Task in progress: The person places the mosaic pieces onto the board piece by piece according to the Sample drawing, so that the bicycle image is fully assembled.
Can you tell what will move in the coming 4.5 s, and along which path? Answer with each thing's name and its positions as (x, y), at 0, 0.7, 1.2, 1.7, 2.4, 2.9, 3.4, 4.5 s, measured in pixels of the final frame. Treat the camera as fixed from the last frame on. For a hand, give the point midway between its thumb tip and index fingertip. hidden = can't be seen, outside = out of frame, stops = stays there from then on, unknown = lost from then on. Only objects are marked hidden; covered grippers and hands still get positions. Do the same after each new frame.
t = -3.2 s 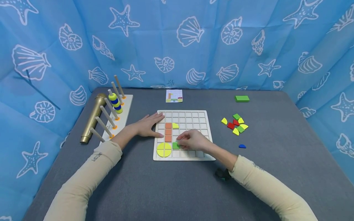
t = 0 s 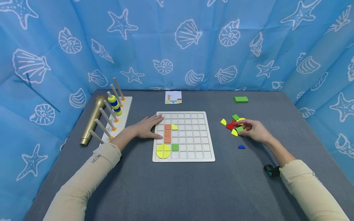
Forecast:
green square tile: (240, 130) (235, 127) (214, 134) (197, 141) (184, 146) stops
right hand: (241, 129) (238, 126) (219, 134) (202, 140) (188, 145) (187, 145) (192, 141) (241, 110)

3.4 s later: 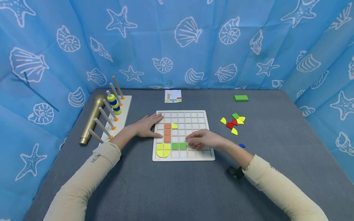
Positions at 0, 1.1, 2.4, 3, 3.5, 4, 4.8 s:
green square tile: (236, 115) (236, 115) (237, 113) (236, 111) (221, 123) (204, 139) (191, 145)
right hand: (192, 140) (242, 108) (238, 112) (239, 110) (225, 122) (209, 137) (196, 145)

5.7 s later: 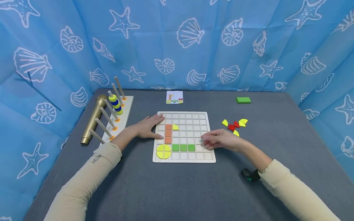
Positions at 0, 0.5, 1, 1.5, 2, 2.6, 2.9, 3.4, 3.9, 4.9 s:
blue semicircle tile: (243, 149) (243, 149) (243, 149) (244, 149) (245, 149) (238, 139) (228, 141) (209, 147) (192, 153) (183, 155)
right hand: (207, 138) (231, 135) (242, 145) (244, 147) (246, 147) (240, 140) (230, 142) (214, 147) (197, 154) (189, 156)

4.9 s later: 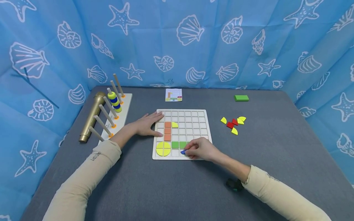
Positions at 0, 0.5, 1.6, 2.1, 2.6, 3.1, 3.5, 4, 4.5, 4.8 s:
yellow quarter-circle tile: (235, 131) (235, 131) (235, 131) (235, 131) (235, 131) (235, 131) (235, 130) (235, 126) (224, 131) (213, 136)
right hand: (189, 153) (187, 152) (192, 146) (215, 132) (237, 121) (240, 125) (236, 128) (236, 127) (227, 131) (218, 134)

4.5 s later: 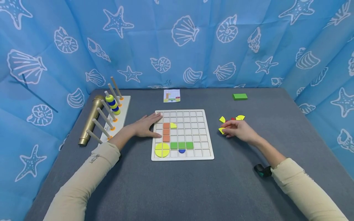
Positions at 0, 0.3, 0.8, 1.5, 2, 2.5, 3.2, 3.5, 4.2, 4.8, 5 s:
yellow quarter-circle tile: (222, 130) (211, 136) (201, 142) (199, 145) stops
right hand: (225, 130) (216, 134) (204, 139) (201, 136) (201, 136) (198, 138) (211, 123) (222, 114) (227, 114) (223, 117) (223, 117)

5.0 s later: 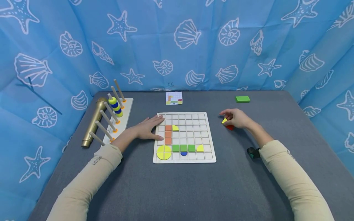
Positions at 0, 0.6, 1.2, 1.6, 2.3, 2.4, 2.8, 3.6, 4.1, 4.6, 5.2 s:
yellow quarter-circle tile: (225, 121) (222, 122) (215, 137) (210, 146) (203, 154) stops
right hand: (225, 120) (225, 124) (218, 137) (214, 145) (208, 154) (207, 154) (206, 154) (206, 150) (205, 152) (215, 140) (241, 122)

